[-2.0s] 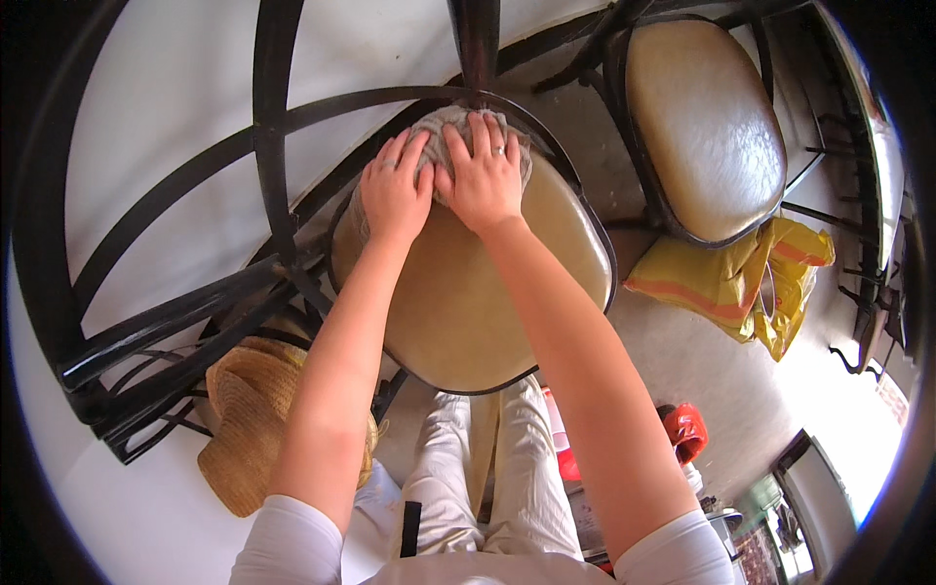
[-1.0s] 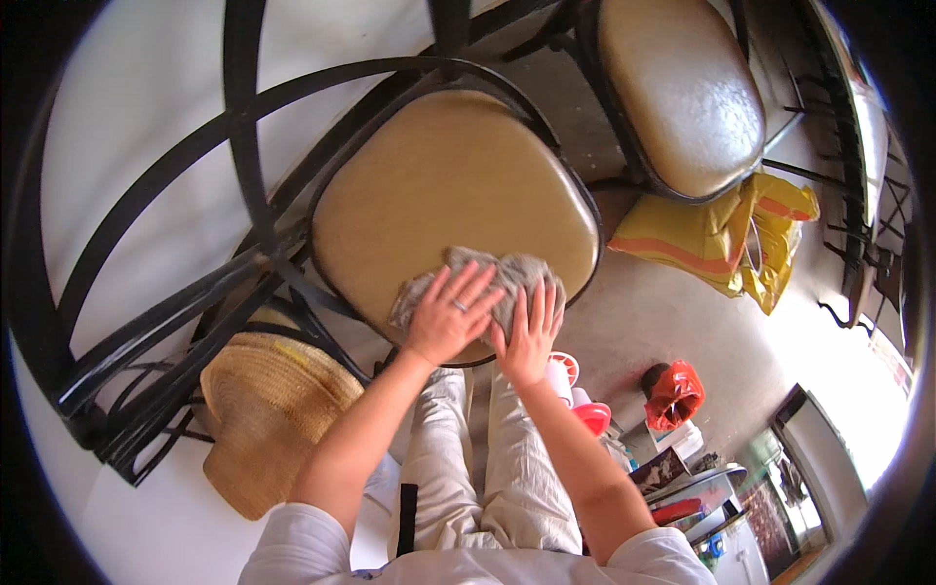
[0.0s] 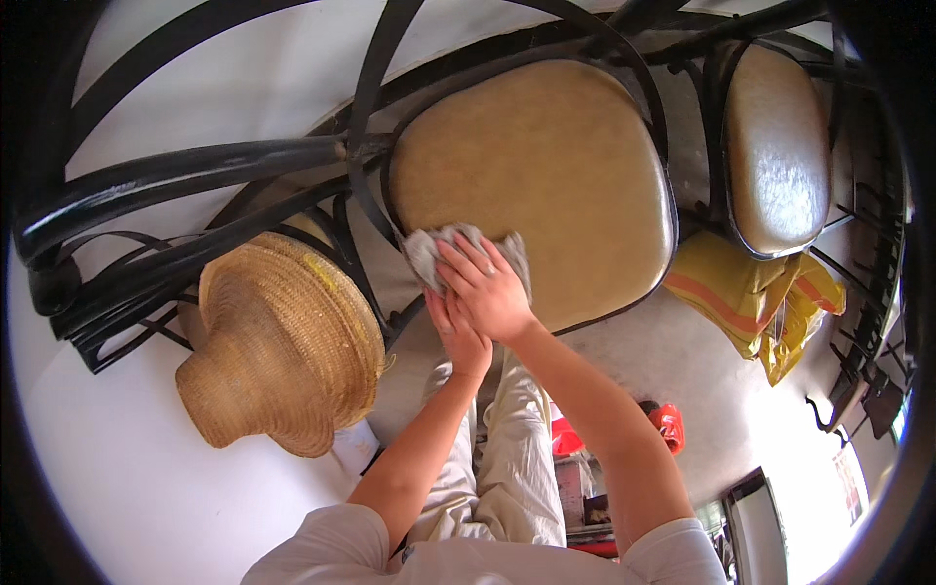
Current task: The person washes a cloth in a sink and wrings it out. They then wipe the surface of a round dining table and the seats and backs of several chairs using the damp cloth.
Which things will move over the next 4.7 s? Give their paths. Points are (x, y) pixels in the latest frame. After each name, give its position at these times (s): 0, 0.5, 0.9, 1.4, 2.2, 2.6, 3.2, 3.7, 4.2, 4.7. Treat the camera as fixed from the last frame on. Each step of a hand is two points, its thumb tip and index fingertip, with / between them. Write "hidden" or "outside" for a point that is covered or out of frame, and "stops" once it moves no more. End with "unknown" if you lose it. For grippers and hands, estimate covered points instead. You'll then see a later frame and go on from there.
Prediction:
grey cloth: (462, 263) (584, 238) (566, 283) hidden hidden (62, 219) (323, 156) outside outside (265, 2)
left hand: (481, 308)/(447, 285) (593, 276)/(609, 240) (570, 313)/(592, 285) unknown
right hand: (457, 296)/(442, 262) (620, 266)/(635, 231) (598, 305)/(618, 282) unknown

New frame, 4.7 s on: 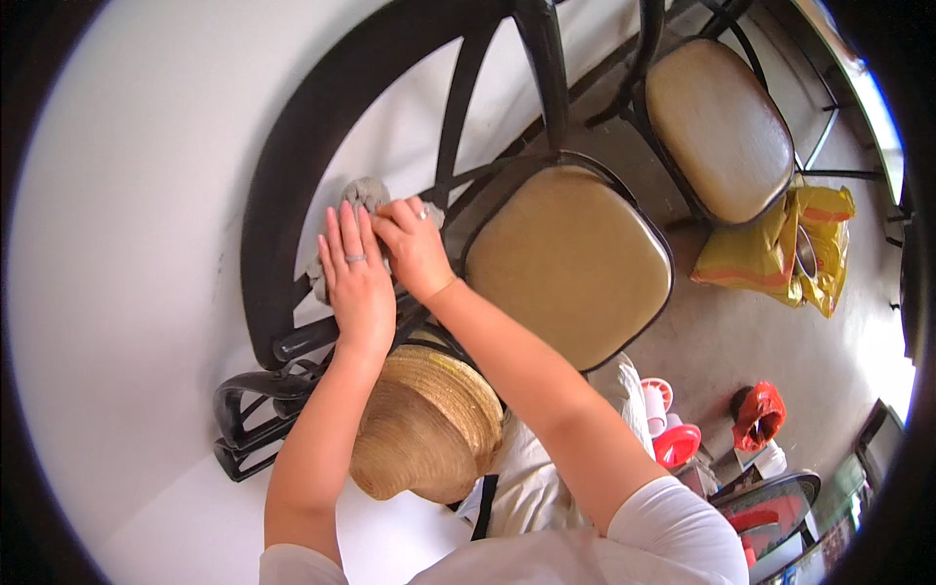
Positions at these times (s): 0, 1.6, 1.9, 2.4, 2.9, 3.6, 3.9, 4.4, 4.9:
grey cloth: (371, 222) (557, 52) (562, 49) (568, 111) (564, 152) (601, 116) (559, 222) (624, 233) (591, 345)
left hand: (373, 251)/(361, 209) (588, 103)/(584, 60) (594, 91)/(589, 48) (576, 134)/(559, 96) (563, 168)/(534, 127) (534, 136)/(525, 118) (559, 255)/(554, 224) (628, 265)/(640, 233) (579, 362)/(596, 349)
right hand: (385, 235)/(371, 215) (587, 98)/(586, 57) (595, 94)/(600, 44) (584, 131)/(579, 87) (579, 169)/(580, 147) (536, 130)/(534, 121) (574, 253)/(570, 226) (647, 269)/(659, 245) (602, 366)/(614, 351)

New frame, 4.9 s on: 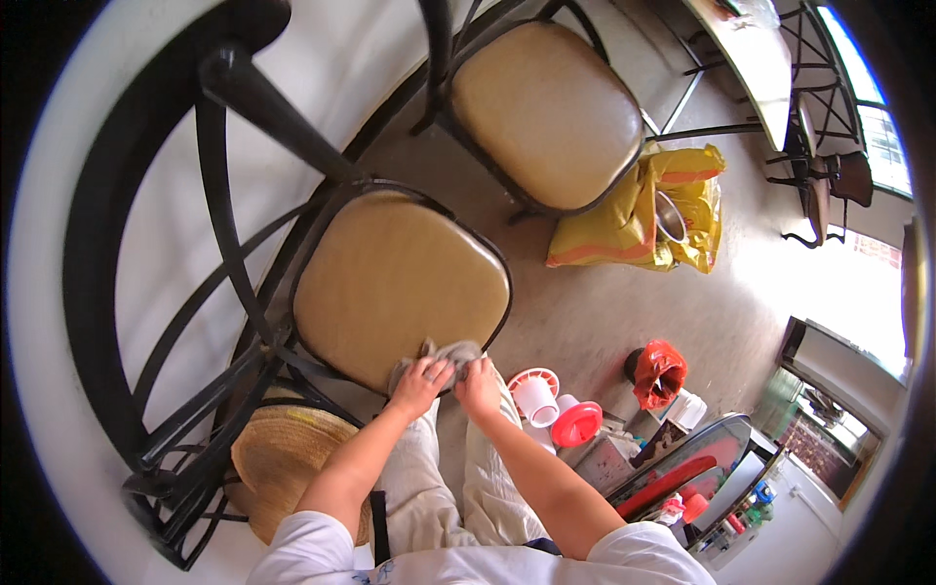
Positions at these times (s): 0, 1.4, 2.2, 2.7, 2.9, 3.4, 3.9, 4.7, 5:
grey cloth: (445, 363) (602, 103) (569, 107) (516, 48) (491, 65) (516, 152) (568, 84) (521, 134) (563, 93)
left hand: (438, 383)/(450, 367) (607, 117)/(613, 96) (570, 118)/(563, 85) (512, 54)/(496, 35) (499, 80)/(466, 65) (542, 180)/(496, 176) (572, 98)/(571, 68) (510, 156)/(513, 126) (563, 112)/(562, 86)
right hand: (463, 381)/(471, 363) (612, 123)/(626, 108) (574, 124)/(586, 113) (518, 48)/(522, 28) (489, 71)/(476, 51) (520, 172)/(494, 145) (583, 93)/(583, 65) (534, 156)/(528, 119) (578, 110)/(582, 82)

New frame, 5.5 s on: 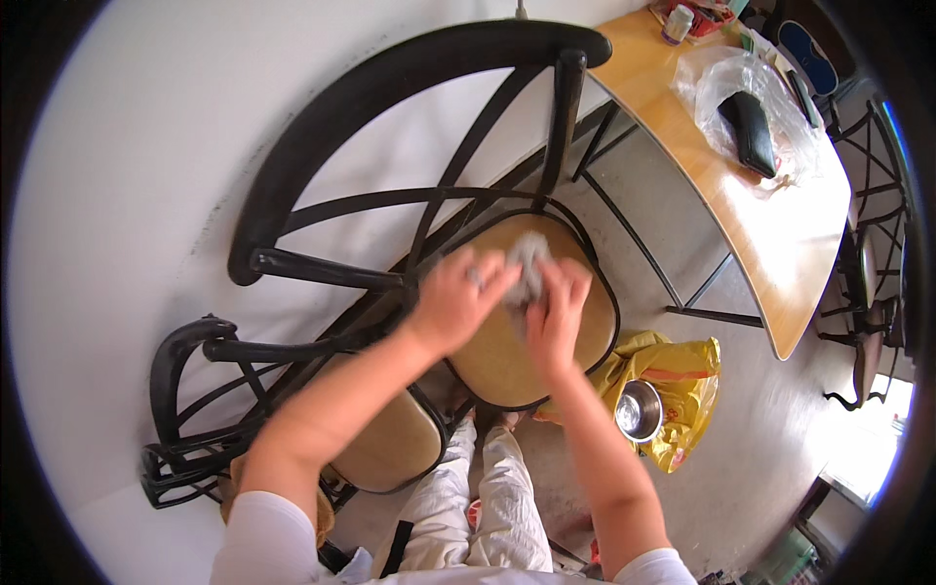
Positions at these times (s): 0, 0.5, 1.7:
grey cloth: (524, 269) (438, 69) (289, 250)
left hand: (491, 287)/(514, 269) (399, 92)/(448, 51) (305, 289)/(262, 268)
right hand: (541, 304)/(540, 263) (485, 95)/(479, 47) (319, 286)/(309, 251)

